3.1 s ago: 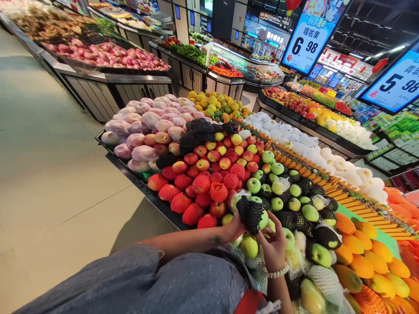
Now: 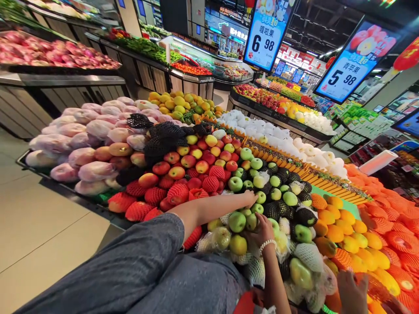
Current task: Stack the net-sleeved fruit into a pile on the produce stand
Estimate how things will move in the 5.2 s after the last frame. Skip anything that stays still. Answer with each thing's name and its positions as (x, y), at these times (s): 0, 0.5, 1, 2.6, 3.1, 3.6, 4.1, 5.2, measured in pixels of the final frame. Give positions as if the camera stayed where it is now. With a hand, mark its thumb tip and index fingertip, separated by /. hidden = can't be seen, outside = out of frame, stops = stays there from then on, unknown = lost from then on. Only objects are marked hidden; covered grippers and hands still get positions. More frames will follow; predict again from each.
green apple: (271, 227) (282, 236) (286, 242) hidden hidden hidden hidden hidden
green apple: hidden hidden hidden (267, 237) (259, 236) (247, 194) (257, 194) hidden
right hand: (248, 230)/(255, 214) (276, 236)/(277, 227) (277, 241)/(289, 237) unknown

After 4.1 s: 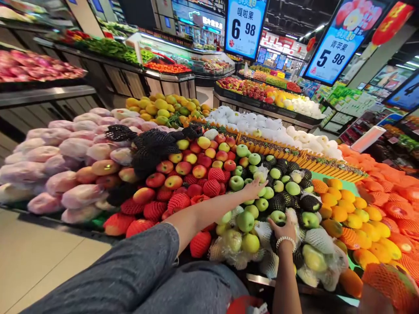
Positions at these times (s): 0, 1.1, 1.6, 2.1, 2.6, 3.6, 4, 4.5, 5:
green apple: hidden hidden (250, 165) (221, 159) (191, 177) (206, 201) (181, 186) (170, 196) (213, 208)
black foam net sleeve: hidden hidden (254, 172) (230, 164) (200, 181) (213, 211) (193, 191) (181, 200) (222, 214)
green apple in clear plastic wrap: hidden hidden hidden hidden hidden hidden (262, 243) (229, 217) hidden
left hand: (257, 199)/(267, 183) (245, 190)/(254, 176) (248, 177)/(249, 159) (229, 172)/(220, 153) (198, 188)/(189, 170) (208, 218)/(205, 192) (190, 200)/(178, 178) (179, 208)/(166, 187) (218, 226)/(216, 197)
right hand: (270, 219)/(285, 215) (271, 210)/(279, 206) (252, 187)/(260, 185) (247, 178)/(253, 179) (252, 180)/(263, 172) unknown

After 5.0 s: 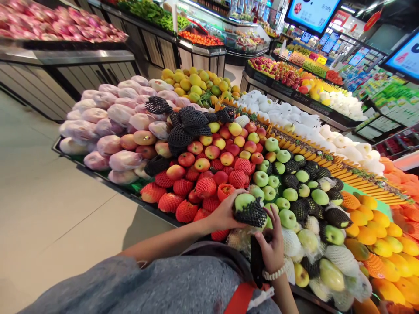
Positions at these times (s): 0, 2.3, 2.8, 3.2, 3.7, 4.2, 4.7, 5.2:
black foam net sleeve: (257, 260) (289, 232) (214, 93) hidden hidden hidden hidden hidden
black foam net sleeve: (253, 214) (299, 222) (215, 93) (208, 107) hidden hidden hidden hidden
black foam net sleeve: hidden hidden hidden hidden (306, 208) (306, 208) (306, 210) (322, 215)
left hand: (250, 226)/(249, 194) (277, 234)/(298, 221) (210, 107)/(207, 94) (216, 111)/(200, 100) (240, 166)/(245, 156) (238, 183)/(245, 176) (242, 189)/(247, 186) (252, 206)/(258, 201)
right hand: (256, 228)/(267, 209) (313, 220)/(296, 208) (322, 241)/(319, 235) (335, 257)/(334, 254) (307, 221)/(313, 219) (293, 211)/(307, 213) (303, 208)/(306, 210) (342, 212)/(338, 216)

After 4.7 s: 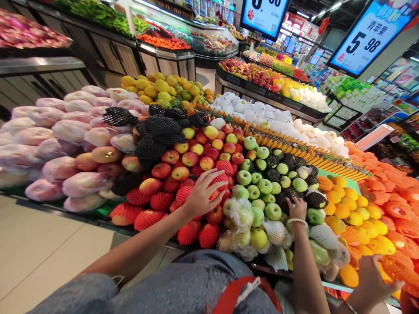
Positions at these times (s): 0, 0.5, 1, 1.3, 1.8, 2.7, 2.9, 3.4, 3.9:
black foam net sleeve: (288, 198) (298, 199) (233, 202) (204, 185) (190, 179) (94, 115) (92, 64) (172, 106) (148, 100)
left hand: (222, 190)/(227, 185) (235, 204)/(240, 198) (231, 201)/(233, 195) (203, 187)/(203, 178) (190, 179)/(188, 175) (105, 141)/(81, 126) (130, 111)/(93, 82) (178, 112)/(167, 106) (173, 148)/(172, 136)
right hand: (286, 197)/(289, 199) (314, 193)/(313, 198) (286, 200)/(284, 196) (283, 209)/(282, 194) (282, 207)/(284, 195) (284, 199)/(283, 195) (285, 199)/(284, 195) (280, 204)/(283, 196) (267, 173)/(275, 172)

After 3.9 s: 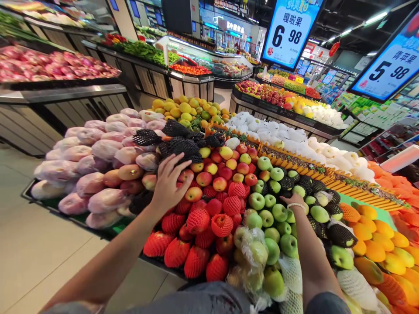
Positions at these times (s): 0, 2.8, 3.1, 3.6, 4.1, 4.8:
black foam net sleeve: hidden (215, 203) (210, 203) (212, 203) (206, 205) (242, 228)
green apple: hidden hidden hidden hidden (274, 186) (270, 224)
left hand: (191, 174)/(191, 162) (202, 214)/(212, 207) (197, 214)/(204, 206) (199, 213)/(207, 206) (195, 214)/(202, 206) (245, 220)/(251, 218)

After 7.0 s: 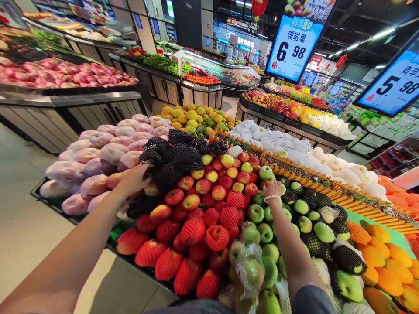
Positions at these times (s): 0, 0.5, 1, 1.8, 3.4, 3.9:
black foam net sleeve: (139, 164) (138, 166) (146, 167) (139, 172) (136, 182) (136, 182)
red-yellow apple: hidden (265, 182) (257, 179) (243, 175) hidden hidden
green apple: hidden hidden hidden hidden (265, 220) (267, 196)
black foam net sleeve: hidden hidden hidden hidden (253, 221) (171, 207)

